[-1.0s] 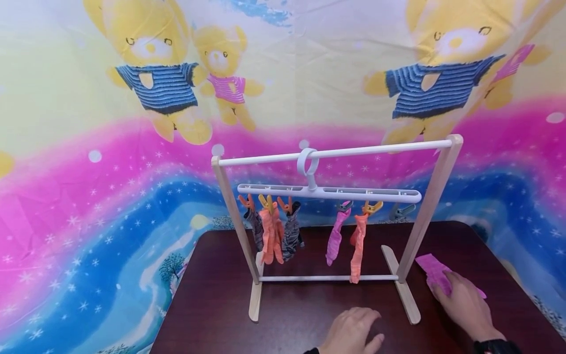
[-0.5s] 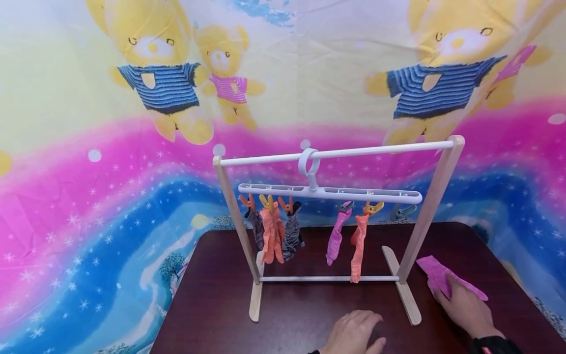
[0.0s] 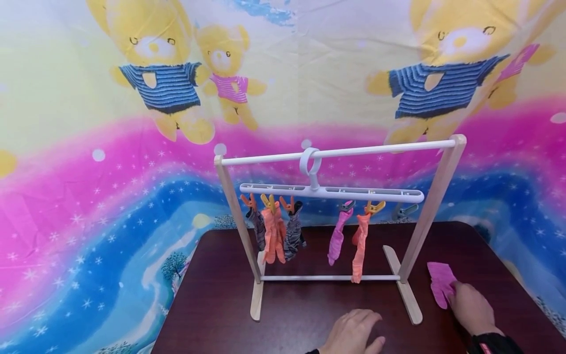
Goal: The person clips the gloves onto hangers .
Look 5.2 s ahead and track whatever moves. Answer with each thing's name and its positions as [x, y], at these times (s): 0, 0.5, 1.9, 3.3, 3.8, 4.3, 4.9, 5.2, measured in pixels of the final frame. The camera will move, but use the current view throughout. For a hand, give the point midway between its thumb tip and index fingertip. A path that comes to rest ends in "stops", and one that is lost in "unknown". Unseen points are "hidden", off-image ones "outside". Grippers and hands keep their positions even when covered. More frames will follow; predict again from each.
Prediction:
pink glove: [442, 282] [442, 287] [439, 287] [429, 282] [422, 280] [418, 279] stops
left hand: [386, 330] [386, 332] [385, 309] [396, 283] [396, 273] [399, 268] [404, 255] [407, 248]
right hand: [456, 292] [459, 298] [447, 291] [436, 285] [428, 283] [424, 281] stops

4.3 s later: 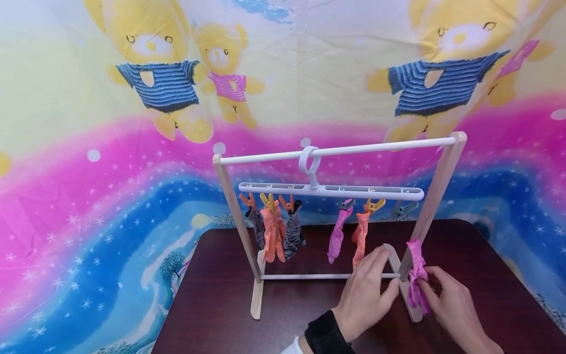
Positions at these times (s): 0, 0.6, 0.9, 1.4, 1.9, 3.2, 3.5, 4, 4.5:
pink glove: [417, 276] [416, 274] [415, 273] [412, 275] [412, 275] [411, 268] [412, 269] [410, 268] [408, 261]
left hand: [399, 266] [404, 253] [407, 246] [406, 232] [407, 211] [417, 214] [415, 214] [413, 218] [410, 216]
right hand: [424, 278] [423, 277] [422, 278] [420, 277] [418, 276] [418, 271] [417, 271] [417, 271] [417, 265]

